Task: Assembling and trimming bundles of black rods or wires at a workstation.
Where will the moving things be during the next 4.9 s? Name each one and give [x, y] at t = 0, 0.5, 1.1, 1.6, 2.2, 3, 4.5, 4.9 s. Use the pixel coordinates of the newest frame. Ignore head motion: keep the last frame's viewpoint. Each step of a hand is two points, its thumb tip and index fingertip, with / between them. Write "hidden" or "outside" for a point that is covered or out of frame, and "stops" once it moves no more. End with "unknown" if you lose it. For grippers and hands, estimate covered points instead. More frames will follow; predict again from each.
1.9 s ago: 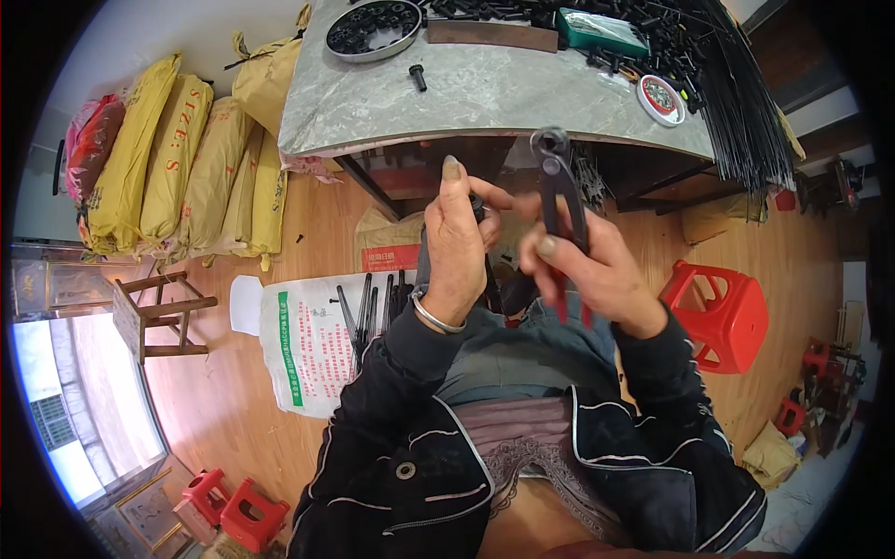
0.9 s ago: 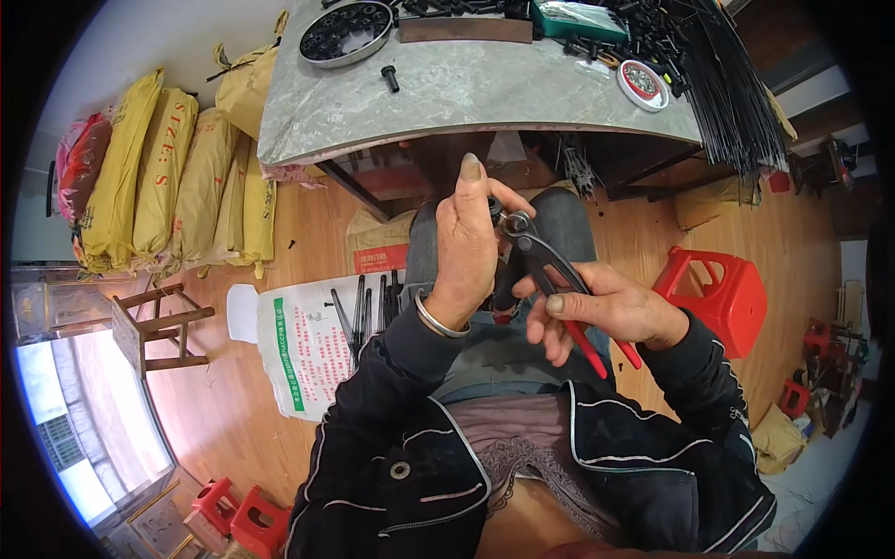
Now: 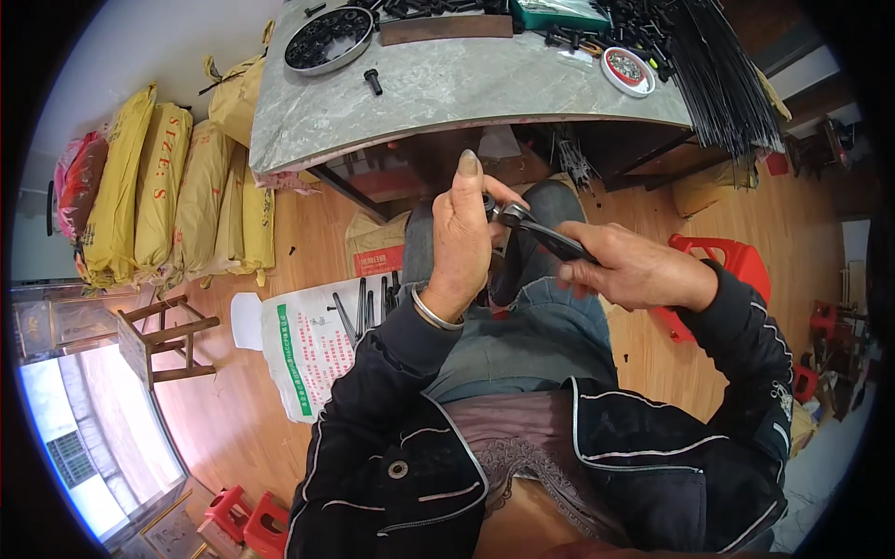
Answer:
red-handled pincers: [571, 249] [573, 250] [528, 68] [474, 62] [532, 67] stops
black rib bundle with plastic hub: [501, 259] [512, 260] [285, 226] hidden hidden hidden hidden hidden
bundle of thin black ribs: hidden hidden hidden hidden hidden [712, 45] hidden outside
left hand: [461, 157]/[515, 209] [484, 159]/[528, 212] [191, 147]/[230, 129] [350, 265]/[330, 255] [385, 224]/[362, 202] [454, 199]/[441, 163] [526, 140]/[535, 139] unknown
right hand: [561, 267]/[563, 253] [562, 269]/[563, 253] [497, 79]/[525, 63] [501, 76]/[499, 58] [709, 52]/[716, 55] [716, 45]/[726, 53] unknown

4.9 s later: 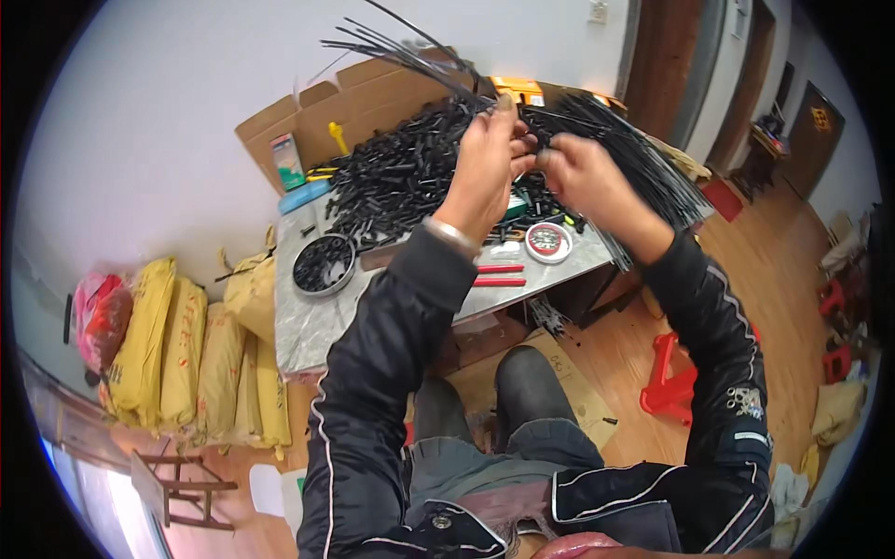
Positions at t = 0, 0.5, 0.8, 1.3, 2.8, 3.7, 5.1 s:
bundle of thin black ribs: [482, 105] [446, 135] [378, 165] [345, 111] [436, 208] [432, 211] [422, 172]
left hand: [509, 106]/[527, 121] [454, 56]/[476, 81] [380, 122]/[399, 140] [348, 62]/[357, 83] [398, 156]/[415, 172] [416, 171]/[427, 166] [433, 162]/[435, 150]
right hand: [545, 153]/[554, 169] [465, 240]/[459, 252] [412, 273]/[411, 281] [371, 224]/[373, 232] [457, 253]/[461, 258] [459, 286]/[454, 286] [617, 161]/[615, 167]

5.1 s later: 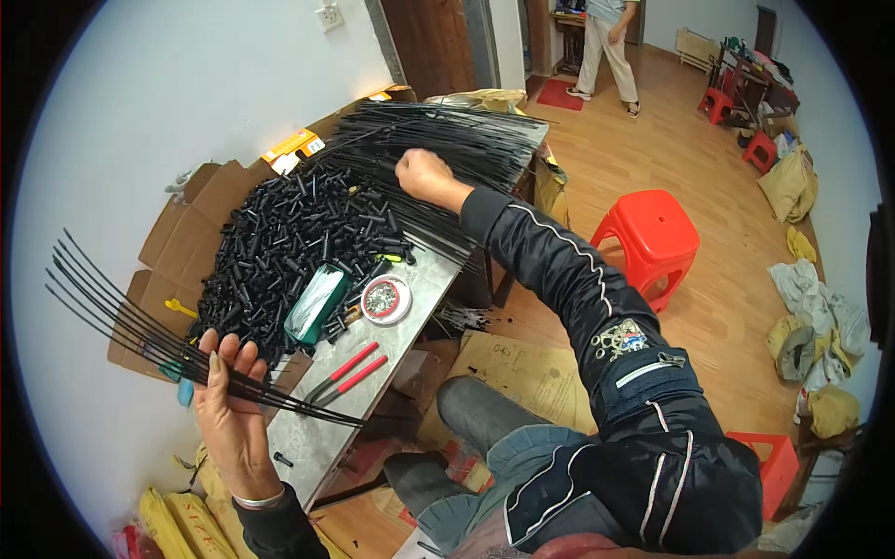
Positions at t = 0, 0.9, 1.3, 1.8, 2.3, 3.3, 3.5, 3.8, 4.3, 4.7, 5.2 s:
bundle of thin black ribs: [210, 370] [225, 402] [235, 434] [300, 427] [296, 422] [279, 447] [282, 447] [283, 450] [288, 446] stops
thin silver wire: hidden hidden hidden hidden hidden hidden [282, 302] [252, 411] stops
left hand: [207, 360]/[208, 335] [211, 384]/[214, 362] [241, 428]/[250, 403] [315, 447]/[319, 432] [333, 452]/[330, 437] [273, 432]/[269, 413] [273, 429]/[268, 410] [271, 428]/[268, 408] [274, 425]/[275, 407] stops
right hand: [401, 165]/[406, 170] [348, 368]/[338, 354] [316, 391]/[278, 359] [277, 366]/[239, 354] [269, 433]/[268, 443] [316, 291]/[319, 286] [287, 299]/[283, 296] [273, 401]/[262, 398] [271, 403]/[255, 403] [268, 405]/[256, 404] [263, 409]/[252, 407]

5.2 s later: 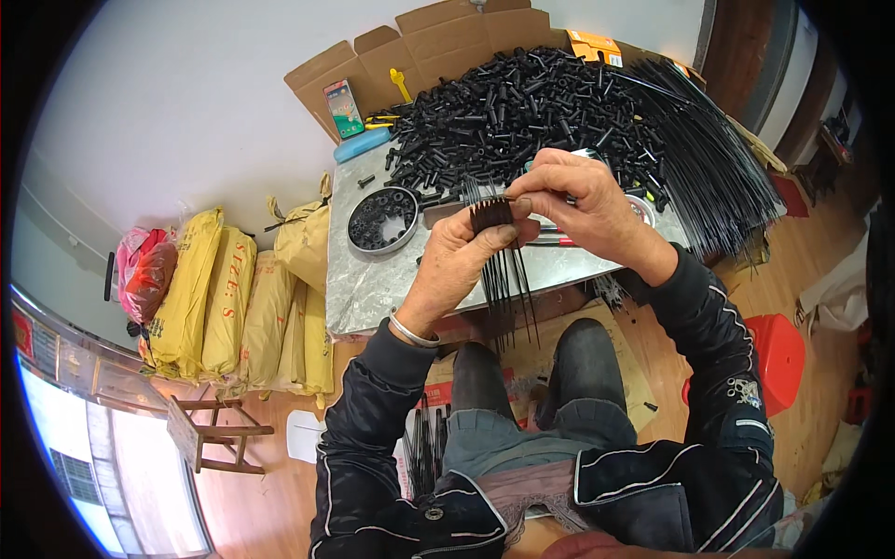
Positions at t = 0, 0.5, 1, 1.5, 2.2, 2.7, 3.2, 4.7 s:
thin silver wire: [501, 198] [498, 201] [493, 198] [490, 199] [491, 203] [479, 202] [484, 201] [491, 202]
left hand: [512, 227]/[525, 211] [512, 231]/[525, 215] [506, 230]/[517, 210] [502, 229]/[514, 212] [507, 238]/[518, 223] [497, 233]/[505, 218] [506, 237]/[514, 218] [512, 243]/[513, 232]
right hand: [524, 203]/[517, 194] [531, 205]/[522, 197] [523, 201]/[508, 188] [516, 202]/[503, 191] [512, 200]/[513, 189] [500, 200]/[501, 189] [501, 200]/[504, 188] [502, 212]/[511, 193]

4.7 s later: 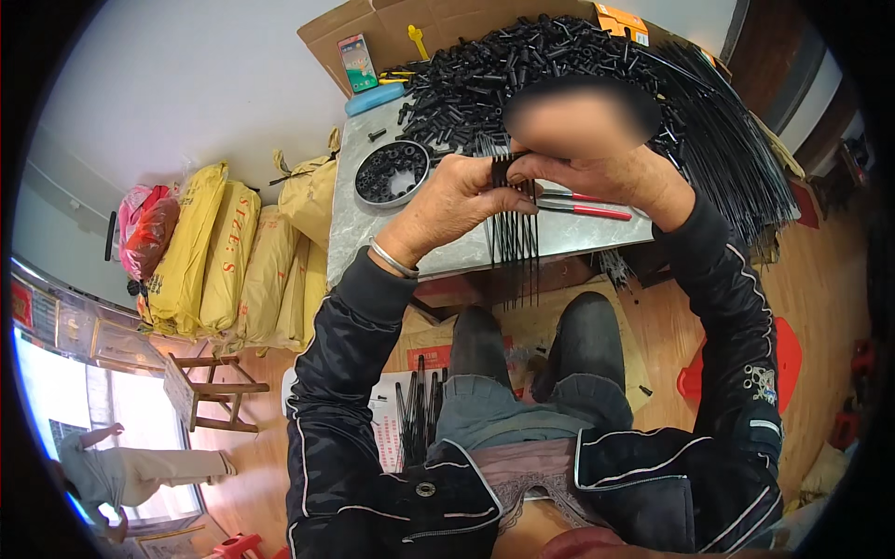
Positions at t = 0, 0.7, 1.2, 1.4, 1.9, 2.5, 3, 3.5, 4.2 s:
bundle of thin black ribs: [512, 217] [514, 223] [500, 232] [497, 242] [504, 239] stops
thin silver wire: [509, 157] [483, 151] [502, 160] [509, 184] [589, 231] [583, 245] [526, 136] [521, 159] [574, 178]
left hand: [528, 203]/[529, 192] [536, 245]/[533, 200] [527, 260]/[507, 194] [525, 270]/[509, 208] [527, 287]/[512, 221] [528, 290]/[512, 220] [532, 272]/[508, 202] [530, 290]/[507, 220] [532, 288]/[507, 214]
right hand: [520, 168]/[531, 149] [463, 146]/[489, 132] [486, 141]/[489, 133] [492, 169]/[497, 167] [499, 177]/[516, 176] [501, 152]/[505, 147] [481, 156]/[480, 150] [574, 130]/[576, 127] [584, 122]/[585, 117]

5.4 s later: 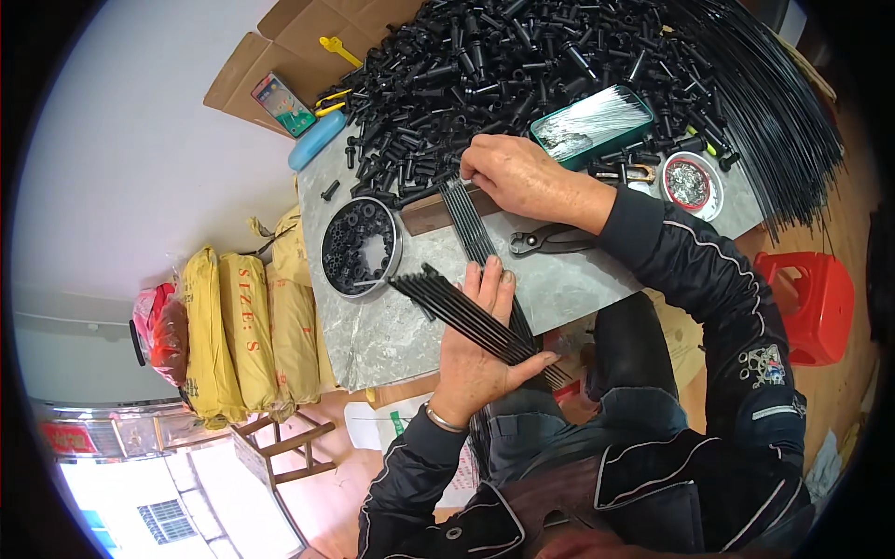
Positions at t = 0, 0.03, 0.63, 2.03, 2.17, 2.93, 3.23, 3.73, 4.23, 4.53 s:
bundle of thin black ribs: [498, 300] [497, 301] hidden [510, 294] [513, 294] [516, 294] [516, 294] [517, 293] [521, 293] [525, 306]
thin silver wire: [417, 278] [416, 284] hidden [541, 296] [544, 281] [547, 275] [549, 270] [552, 263] [560, 237] [572, 300]
right hand: [479, 177]/[475, 174] [478, 177]/[474, 174] [480, 176]/[475, 173] [478, 170]/[462, 164] [479, 165]/[462, 162] [510, 153]/[505, 153] [503, 157]/[500, 156] [501, 162]/[500, 162] [490, 141]/[486, 136] [605, 105]/[605, 102]

